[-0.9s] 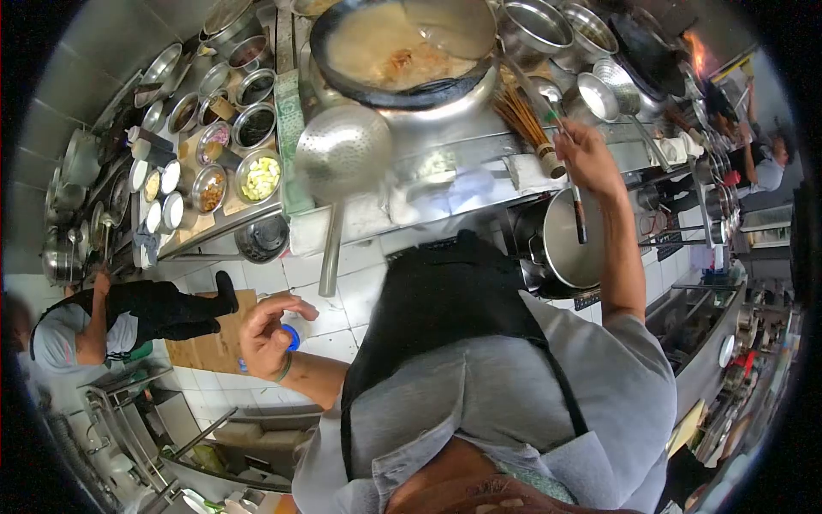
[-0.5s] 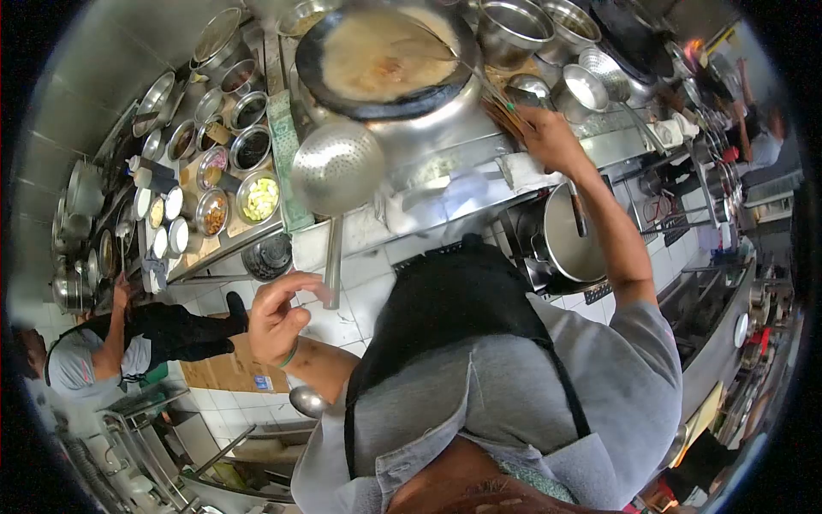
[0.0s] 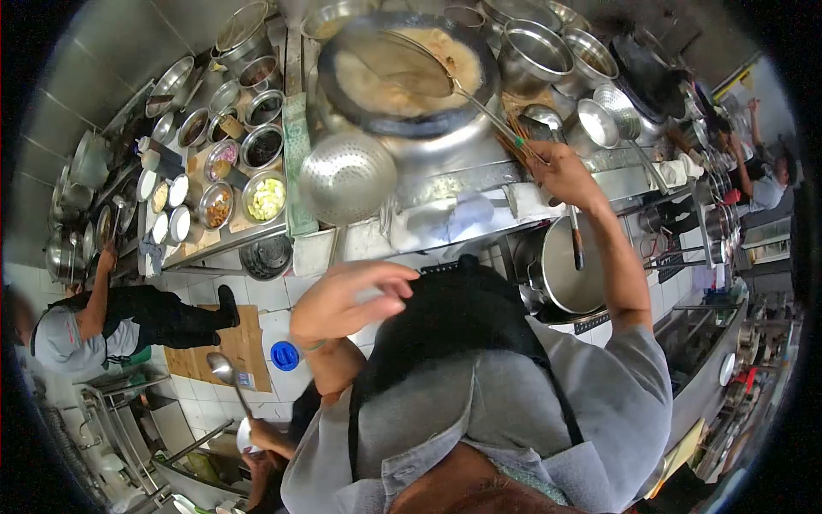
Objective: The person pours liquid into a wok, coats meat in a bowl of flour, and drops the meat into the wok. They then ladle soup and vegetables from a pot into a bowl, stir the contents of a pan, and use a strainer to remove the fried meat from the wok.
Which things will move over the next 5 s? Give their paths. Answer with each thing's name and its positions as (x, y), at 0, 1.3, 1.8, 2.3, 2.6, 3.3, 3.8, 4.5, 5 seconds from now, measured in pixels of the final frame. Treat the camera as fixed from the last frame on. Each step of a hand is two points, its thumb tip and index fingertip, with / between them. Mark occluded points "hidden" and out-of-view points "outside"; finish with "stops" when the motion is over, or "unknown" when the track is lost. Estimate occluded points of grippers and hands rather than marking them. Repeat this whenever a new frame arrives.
long-handled wire mesh strainer: (396, 68) (470, 37) (410, 15) (369, 30) (401, 22) (498, 17) (568, 48) stops
left hand: (400, 305)/(412, 276) (445, 116)/(433, 119) (438, 223)/(439, 230) (385, 223)/(400, 234) (385, 237)/(397, 248) (464, 245)/(465, 261) (467, 119)/(455, 106) (451, 109)/(438, 113) (446, 108)/(447, 101)
right hand: (534, 160)/(522, 150) (522, 126)/(515, 124) (486, 122)/(478, 116) (449, 108)/(443, 96) (509, 131)/(498, 121) (557, 150)/(548, 133) (584, 129)/(560, 124) (516, 209)/(511, 205) (509, 213)/(506, 213)

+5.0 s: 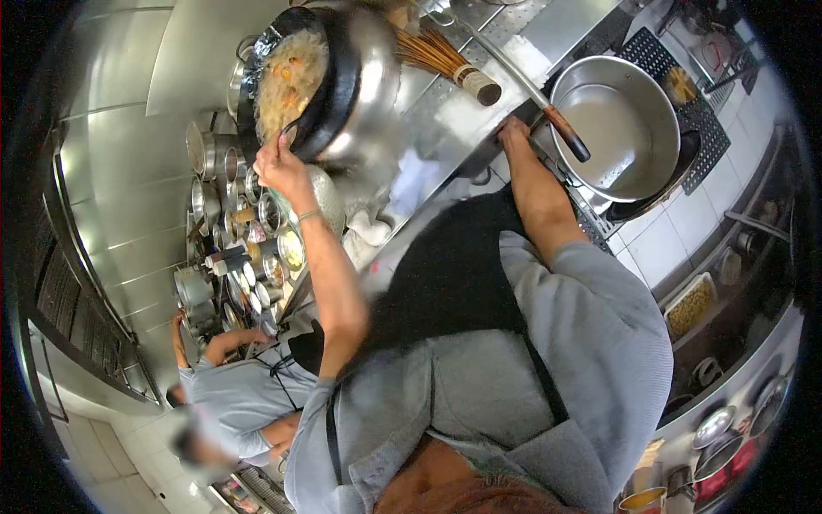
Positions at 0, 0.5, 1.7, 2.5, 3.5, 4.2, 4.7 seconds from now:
black wok with loop handles: (295, 85) (294, 83) (289, 85) (290, 83) (291, 94) (287, 98) (288, 115)
left hand: (283, 139)/(279, 133) (283, 136)/(279, 131) (270, 137)/(231, 143) (273, 137)/(235, 142) (290, 129)/(295, 140) (292, 137)/(288, 137) (437, 319)/(442, 325)
right hand: (510, 111)/(508, 113) (509, 112)/(510, 115) (509, 118)/(510, 122) (512, 114)/(511, 118) (508, 162)/(506, 169) (502, 173)/(504, 176) (525, 204)/(532, 203)

